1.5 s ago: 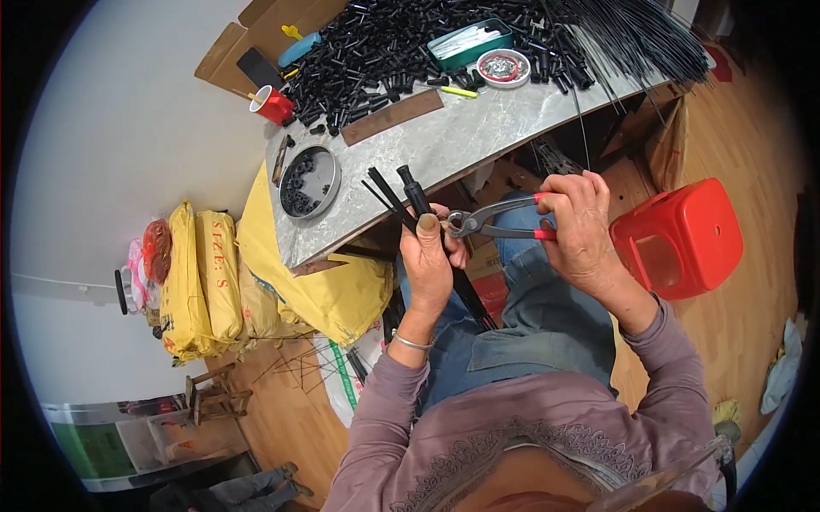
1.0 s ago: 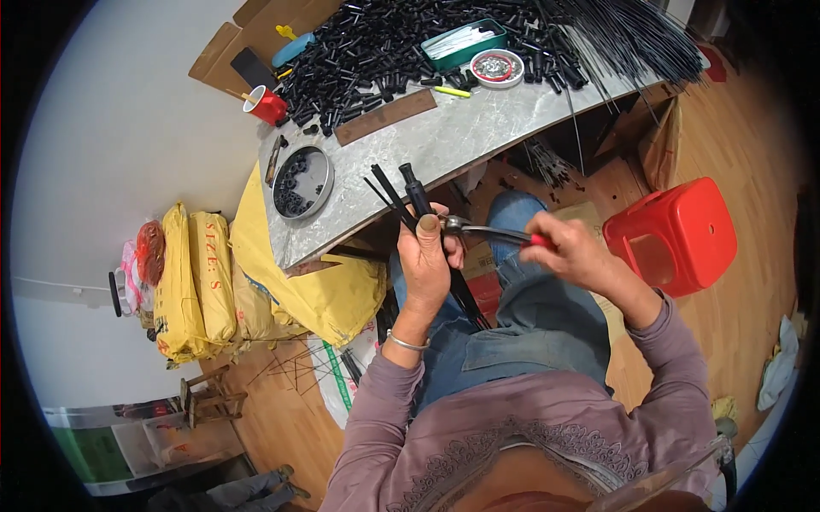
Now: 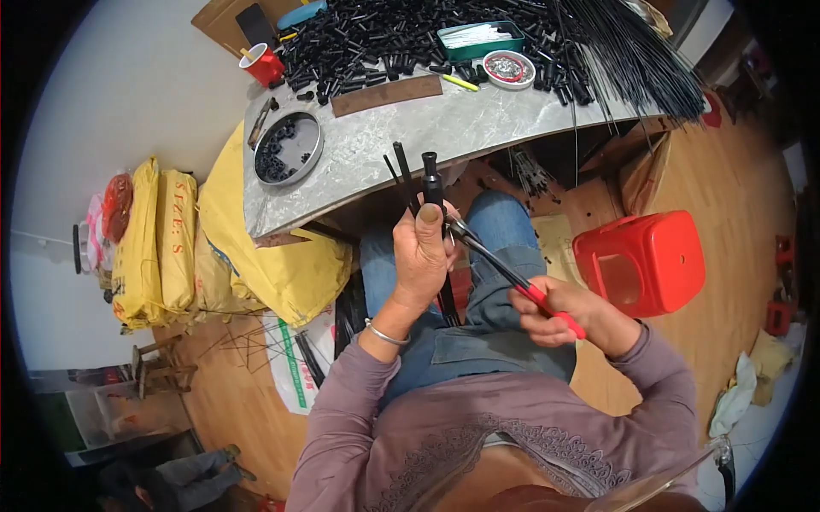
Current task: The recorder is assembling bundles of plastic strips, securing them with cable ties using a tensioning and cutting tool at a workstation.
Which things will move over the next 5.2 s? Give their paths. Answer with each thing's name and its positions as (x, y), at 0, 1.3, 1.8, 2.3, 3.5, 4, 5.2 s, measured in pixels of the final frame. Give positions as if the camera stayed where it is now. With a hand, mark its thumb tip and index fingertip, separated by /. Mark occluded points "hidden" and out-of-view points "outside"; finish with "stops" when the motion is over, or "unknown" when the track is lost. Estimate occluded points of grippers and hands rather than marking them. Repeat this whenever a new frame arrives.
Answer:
red-handled pincers: (512, 276) (519, 266) (515, 228) (504, 202) (501, 246) (502, 247) (512, 256)
left hand: (431, 206)/(456, 221) (428, 199)/(463, 227) (429, 188)/(462, 211) (428, 197)/(454, 208) (451, 191)/(449, 204) (436, 190)/(452, 205) (434, 201)/(465, 217)
right hand: (541, 302)/(529, 315) (523, 286)/(537, 313) (552, 253)/(559, 230) (559, 218)/(555, 191) (512, 273)/(525, 254) (515, 278)/(518, 262) (541, 300)/(534, 284)

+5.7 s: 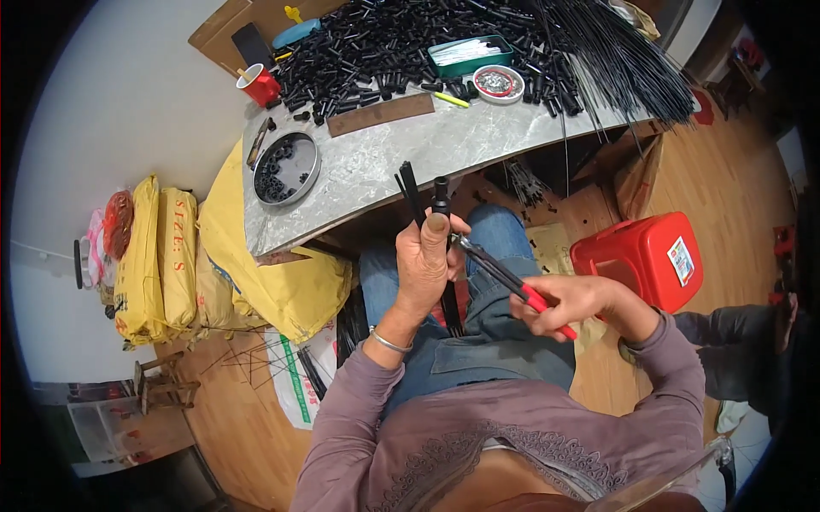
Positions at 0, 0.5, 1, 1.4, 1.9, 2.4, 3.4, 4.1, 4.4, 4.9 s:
red-handled pincers: (510, 282) (517, 291) (513, 272) (514, 275) (513, 289) (506, 100) (479, 66) (460, 173) (461, 179) (495, 189)
bundle of black strips with tube: (439, 259) (451, 258) (445, 254) (441, 255) (441, 253) (430, 251) (434, 232) (451, 247) (453, 251) (439, 247)
left hand: (436, 217)/(467, 232) (445, 218)/(477, 235) (438, 211)/(473, 236) (434, 211)/(471, 237) (430, 205)/(470, 236) (412, 193)/(450, 217) (409, 176)/(439, 193) (431, 183)/(459, 190) (437, 197)/(463, 192) (416, 198)/(446, 191)
right hand: (533, 321)/(523, 312) (536, 332)/(543, 338) (527, 298)/(519, 299) (529, 300)/(515, 305) (517, 301)/(526, 337) (514, 110)/(519, 105) (487, 82)/(491, 80) (462, 187)/(470, 186) (463, 187)/(475, 186) (466, 202)/(446, 210)

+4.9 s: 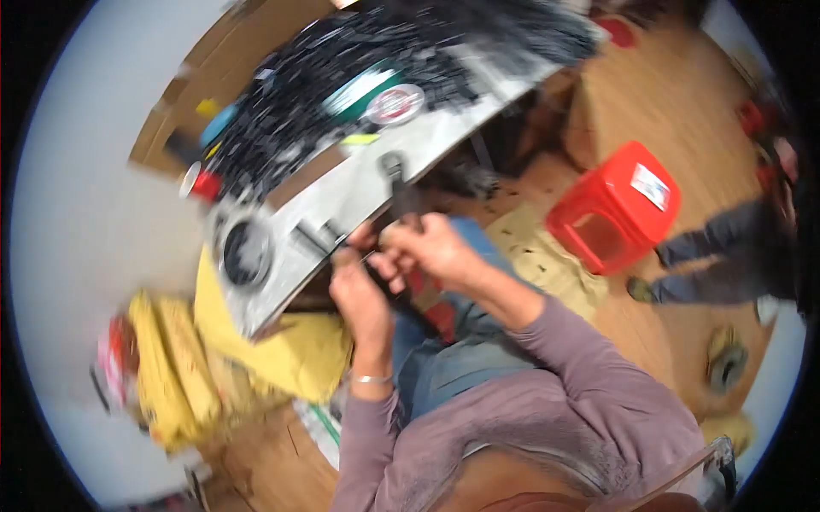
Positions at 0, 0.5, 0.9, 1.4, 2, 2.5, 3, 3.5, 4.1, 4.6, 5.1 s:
red-handled pincers: (405, 211) (384, 229) (372, 222) (346, 243) (389, 219) (366, 241) (382, 223) (386, 234) (391, 226) (410, 229) (411, 227)
bundle of black strips with tube: (378, 282) (367, 294) (370, 300) (366, 301) (374, 293) (372, 296) (383, 287) (378, 288) (374, 292) (383, 285) (381, 285)
left hand: (338, 249)/(367, 231) (331, 258)/(361, 239) (329, 264)/(364, 249) (325, 264)/(357, 250) (340, 260)/(378, 237) (319, 260)/(355, 252) (336, 248)/(377, 233) (333, 246)/(371, 233) (328, 253)/(368, 241) (348, 248)/(382, 234) (346, 251)/(380, 234)
right hand: (383, 235)/(370, 248) (364, 246)/(360, 255) (353, 235)/(357, 243) (359, 247)/(360, 239) (378, 230)/(374, 231) (373, 243)/(372, 231) (384, 234)/(389, 220) (382, 250)/(365, 252) (371, 243)/(362, 254) (386, 246)/(382, 253) (384, 248)/(385, 257)

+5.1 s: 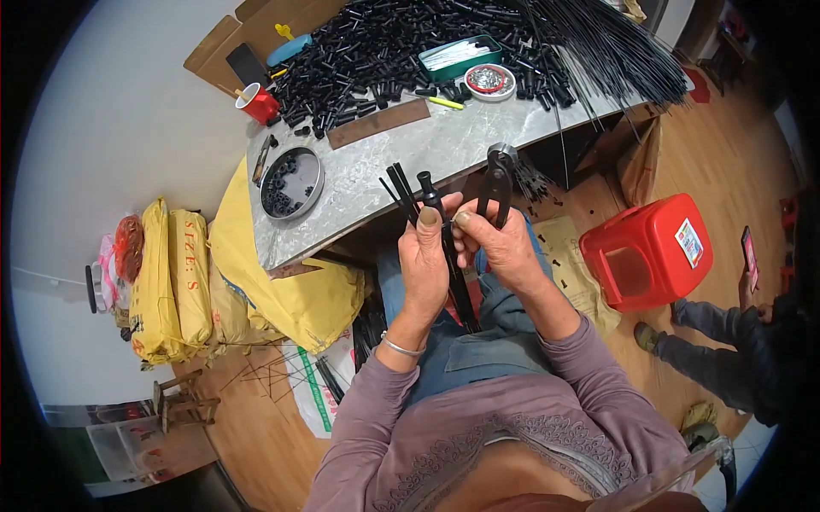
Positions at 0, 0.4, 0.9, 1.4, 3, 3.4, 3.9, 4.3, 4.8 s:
red-handled pincers: (493, 205) (496, 207) (497, 216) (498, 212) (515, 200) (495, 205) (498, 208) (500, 211) (510, 235)
bundle of black strips with tube: (447, 253) (450, 253) (451, 256) (451, 256) (463, 241) (449, 255) (453, 254) (452, 255) (429, 258)
left hand: (427, 208)/(458, 202) (430, 208)/(461, 201) (431, 208)/(469, 206) (429, 211)/(465, 204) (429, 211)/(461, 203) (429, 212)/(460, 201) (433, 212)/(462, 202) (433, 213)/(462, 203) (398, 204)/(451, 219)

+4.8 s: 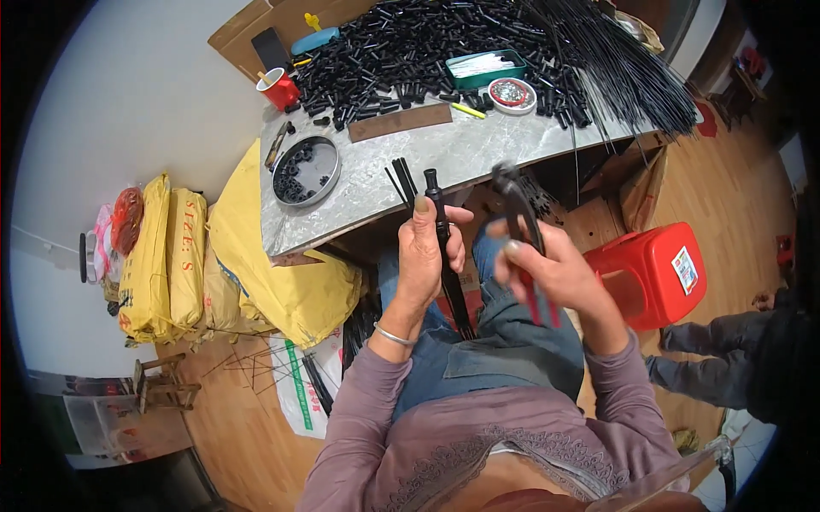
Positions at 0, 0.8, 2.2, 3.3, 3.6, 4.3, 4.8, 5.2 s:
red-handled pincers: (527, 239) (530, 299) (491, 160) (468, 144) stops
bundle of black strips with tube: (443, 256) (462, 258) (416, 191) (549, 236) (477, 233) (464, 254) (479, 291) (469, 272)
left hand: (420, 199)/(467, 221) (448, 208)/(488, 245) (417, 178)/(425, 194) (425, 253)/(453, 268) (511, 241)/(493, 209) (451, 223)/(448, 227) (452, 251)/(447, 255) (437, 217)/(443, 220)
right hand: (509, 252)/(494, 240) (505, 299)/(511, 319) (458, 181)/(476, 167) (524, 231)/(518, 236) (478, 255)/(489, 250) (451, 250)/(463, 245) (447, 277)/(452, 272) (449, 243)/(455, 242)

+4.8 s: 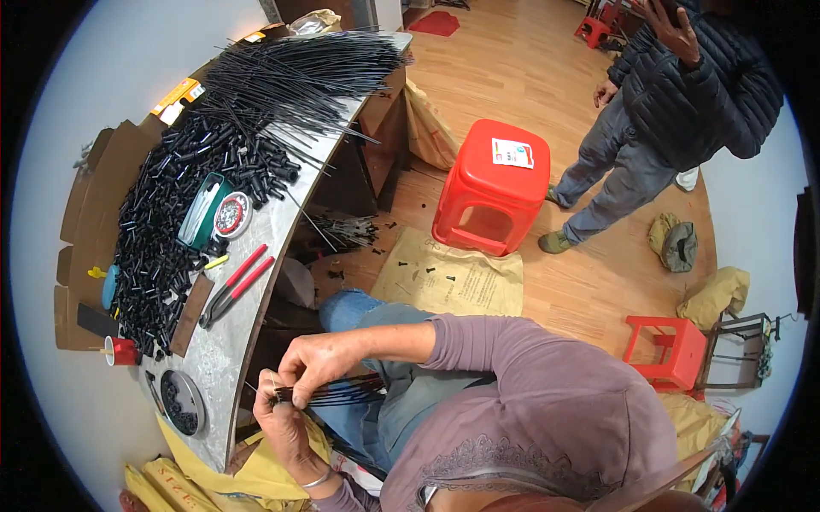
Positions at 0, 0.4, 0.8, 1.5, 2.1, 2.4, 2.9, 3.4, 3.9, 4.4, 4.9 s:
bundle of black strips with tube: (331, 392) (312, 386) (305, 391) (291, 373) (296, 368) (301, 376) (298, 375) (301, 381) (303, 373) (303, 381) (309, 383)
left hand: (277, 395)/(283, 394) (255, 375)/(260, 372) (251, 372)/(263, 370) (176, 308)/(175, 300) (186, 308)/(186, 290) (167, 316)/(159, 302) (177, 385)/(171, 384) (183, 381)/(175, 379) (202, 360)/(197, 350) (251, 372)/(246, 356) (251, 378)/(247, 362)
right hand: (300, 406)/(304, 396) (280, 381)/(286, 373) (289, 379)/(294, 375) (273, 360)/(277, 361) (275, 355)/(280, 357) (280, 361)/(282, 363) (278, 361)/(282, 362) (277, 364)/(284, 366) (276, 365)/(282, 367) (281, 375)/(292, 375) (287, 381)/(297, 379)

